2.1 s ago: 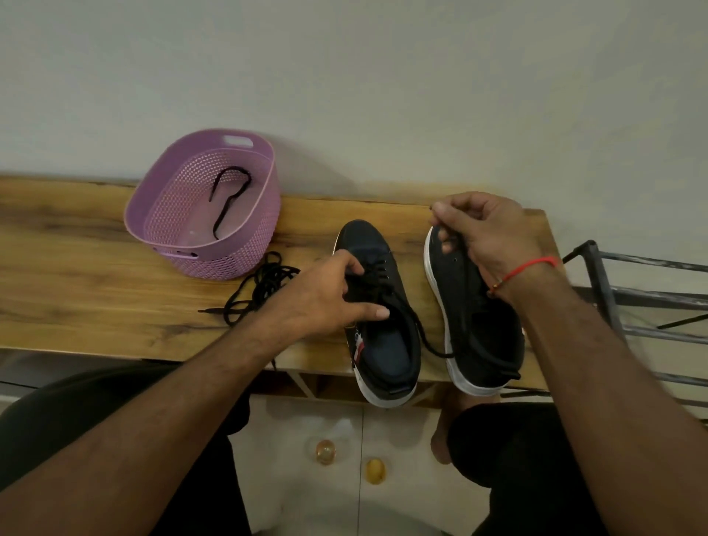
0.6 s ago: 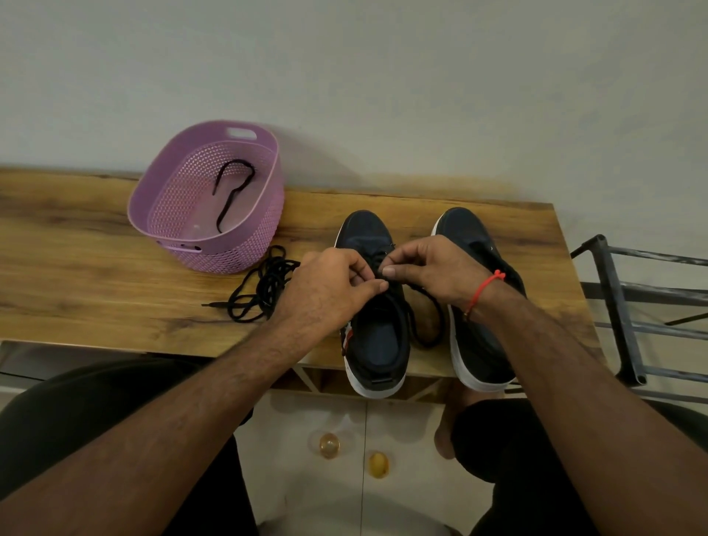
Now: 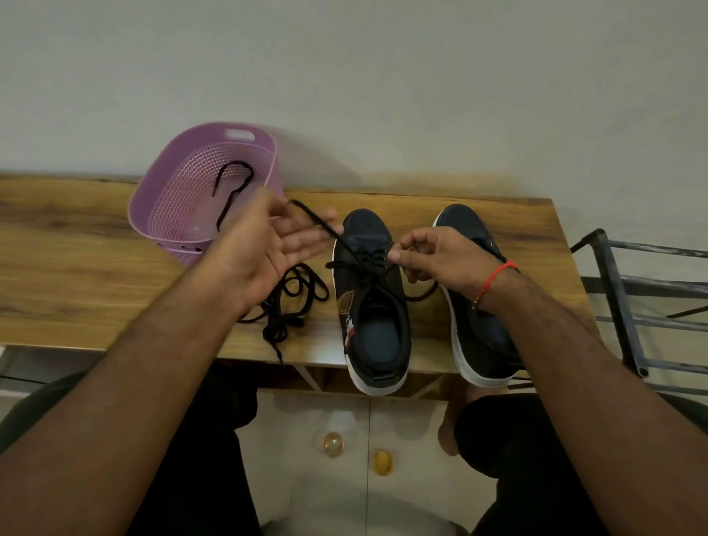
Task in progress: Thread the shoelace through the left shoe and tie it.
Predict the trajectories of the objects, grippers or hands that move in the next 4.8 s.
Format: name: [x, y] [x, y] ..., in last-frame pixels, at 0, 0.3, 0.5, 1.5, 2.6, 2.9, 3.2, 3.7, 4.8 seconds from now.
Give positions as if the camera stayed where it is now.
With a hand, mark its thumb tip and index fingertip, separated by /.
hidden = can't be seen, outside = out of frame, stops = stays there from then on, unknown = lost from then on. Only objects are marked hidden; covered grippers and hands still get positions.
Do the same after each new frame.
black shoelace: [365, 265] [360, 268] [378, 273] [378, 275] [381, 275] [379, 272] [380, 274] [380, 273] [390, 268]
left hand: [291, 208]/[308, 211] [284, 202]/[271, 207] [368, 296]/[375, 303] [373, 270]/[370, 272] [384, 275]/[379, 261] [374, 277]/[370, 268] [381, 272]/[377, 271] [371, 282]/[372, 272] [376, 295]/[382, 275]
right hand: [390, 255]/[391, 259] [386, 262]/[386, 265] [393, 266]/[388, 266] [383, 274]/[380, 272] [385, 280]/[384, 273] [385, 269]/[383, 270] [382, 270]/[379, 270] [386, 268]/[384, 271] [416, 232]/[415, 233]

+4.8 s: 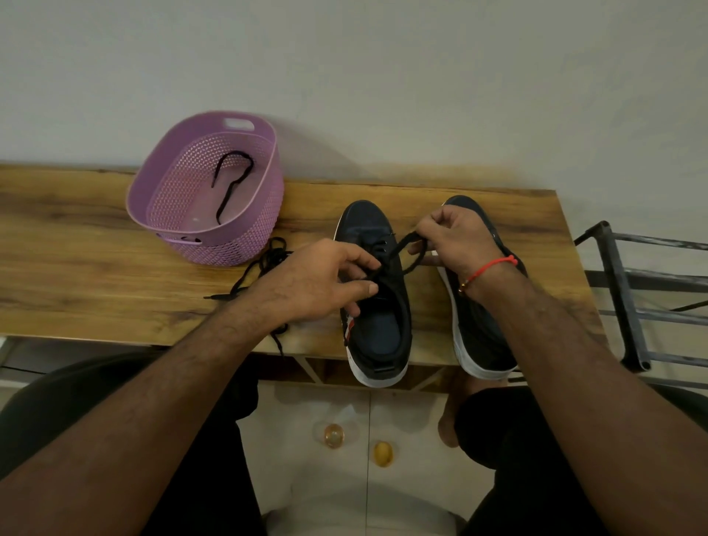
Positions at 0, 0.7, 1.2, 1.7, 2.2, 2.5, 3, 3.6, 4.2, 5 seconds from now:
black shoelace: [391, 260] [382, 261] [380, 261] stops
left hand: [376, 287]/[383, 266] [359, 268]/[367, 278] [368, 281]/[359, 275] [360, 277]/[355, 275] [341, 260]/[338, 263] [337, 255]/[344, 247] [319, 214]/[312, 200] [349, 246]/[355, 239] [346, 267]/[352, 261] [329, 281]/[336, 276]
right hand: [417, 223]/[416, 224] [400, 237]/[396, 241] [403, 234]/[396, 232] [395, 244]/[386, 240] [394, 248]/[391, 247] [406, 237]/[400, 233] [393, 259]/[390, 258] [393, 264]/[384, 254] [394, 262]/[384, 257] [397, 250]/[387, 244]

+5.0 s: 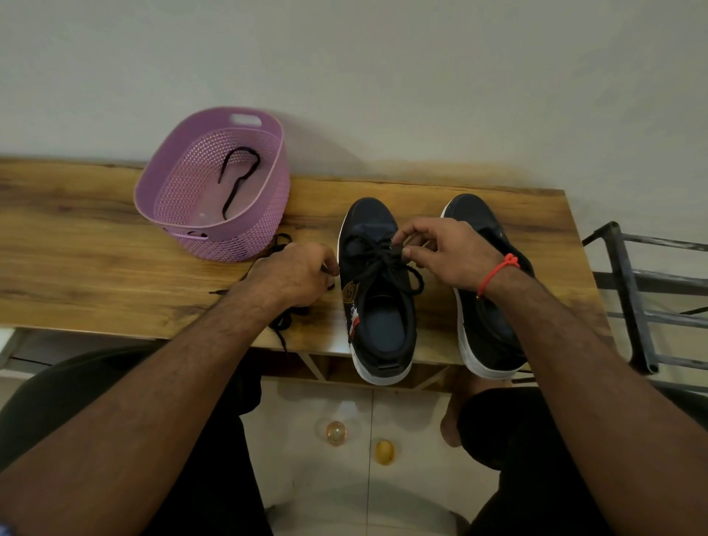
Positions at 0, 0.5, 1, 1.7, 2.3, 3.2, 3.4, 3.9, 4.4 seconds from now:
left hand: [334, 278]/[342, 274] [361, 252]/[365, 247] [345, 221]/[341, 225] [384, 278]/[368, 269] [355, 262]/[358, 265] [332, 258]/[334, 257] [318, 237]/[320, 235] [294, 181]/[292, 179] [311, 190]/[320, 180]
right hand: [403, 248]/[394, 241] [398, 259]/[393, 252] [404, 238]/[402, 236] [407, 232]/[409, 228] [395, 236]/[396, 237] [394, 255]/[387, 253] [394, 256]/[387, 253] [393, 251]/[386, 246] [386, 242]/[387, 245]

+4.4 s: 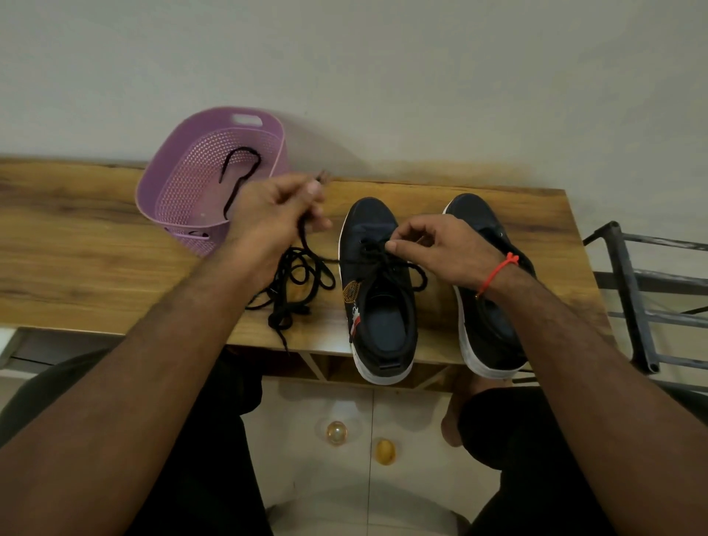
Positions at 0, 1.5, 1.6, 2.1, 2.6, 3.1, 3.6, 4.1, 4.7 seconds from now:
black shoelace: [372, 260] [384, 264] stops
left hand: [314, 190]/[323, 180] [384, 257]/[379, 255] [384, 260]/[380, 255] [375, 266]/[373, 237] [372, 238]/[393, 228] [379, 253]/[387, 246] [373, 252]/[379, 245] [367, 253]/[367, 248] [374, 264]/[377, 256]
right hand: [389, 242]/[390, 245] [392, 254]/[387, 253] [393, 257]/[388, 256] [403, 251]/[399, 255] [447, 218]/[444, 217] [391, 270]/[399, 266] [396, 270]/[402, 263] [402, 277]/[410, 276] [400, 274]/[408, 274]

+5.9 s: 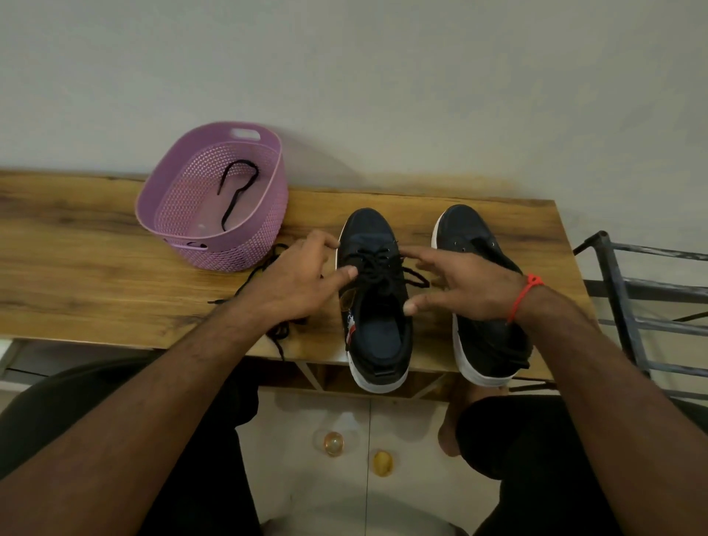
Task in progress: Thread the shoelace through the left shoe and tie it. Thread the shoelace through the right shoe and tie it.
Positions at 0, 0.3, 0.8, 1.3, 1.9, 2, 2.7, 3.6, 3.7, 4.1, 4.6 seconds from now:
black sneaker with white sole: [374, 301] [375, 298] [370, 256] [366, 245] [366, 245] [366, 245] [366, 245] [366, 245] [366, 245] [366, 245] [372, 252]
black shoelace: [240, 186] [240, 186] [240, 186] [240, 186] [221, 174] [220, 173] [229, 91] [482, 220] [471, 215] [481, 153] [493, 250]
left hand: [357, 269]/[343, 242] [367, 307]/[366, 266] [357, 255]/[356, 223] [234, 177]/[249, 167] [160, 203]/[174, 169] [162, 200]/[174, 165] [225, 108]/[240, 112] [468, 139]/[505, 110] [463, 139]/[498, 115] [411, 97]/[451, 96] [403, 268]/[415, 235]
right hand: [402, 308]/[395, 248] [401, 318]/[392, 254] [390, 260]/[391, 220] [360, 197]/[349, 171] [213, 238]/[221, 225] [215, 222]/[225, 224] [227, 88]/[227, 85] [518, 190]/[515, 198] [498, 189]/[483, 188] [521, 144]/[513, 165] [494, 235]/[484, 248]

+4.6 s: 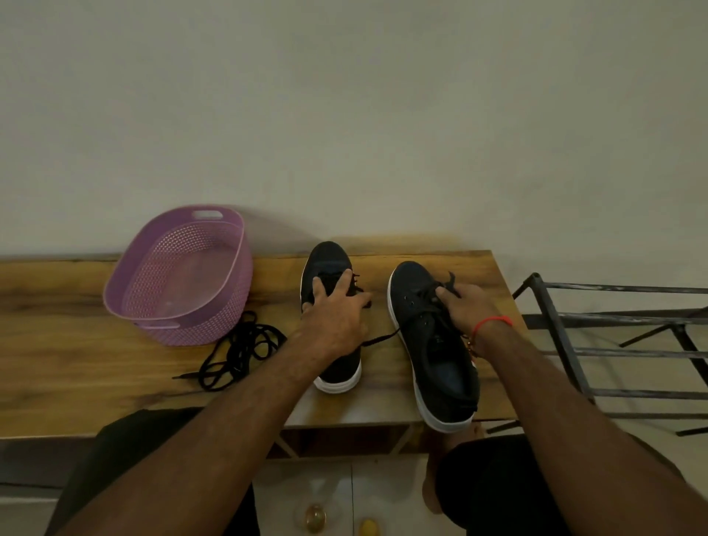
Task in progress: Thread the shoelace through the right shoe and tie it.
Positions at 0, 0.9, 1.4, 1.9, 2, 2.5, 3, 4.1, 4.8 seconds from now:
black sneaker with white sole: [331, 315] [278, 329] stops
black sneaker with white sole: [433, 345] [370, 372] [368, 366] stops
black shoelace: [440, 301] [371, 268] [440, 248] [376, 289] [370, 281] [378, 287] [391, 280] [420, 264] [356, 316]
left hand: [361, 325]/[371, 293] [377, 324]/[368, 265] [340, 293]/[351, 288] [355, 250]/[388, 280] [346, 252]/[372, 263] [372, 269]/[383, 285] [303, 228]/[321, 238] [300, 249]/[313, 263] [333, 321]/[328, 319]
right hand: [439, 288]/[432, 299] [374, 260]/[360, 261] [465, 211]/[451, 211] [366, 280]/[364, 301] [375, 268]/[365, 293] [380, 299]/[352, 263] [423, 255]/[418, 250] [441, 245]/[445, 248] [348, 315]/[359, 312]

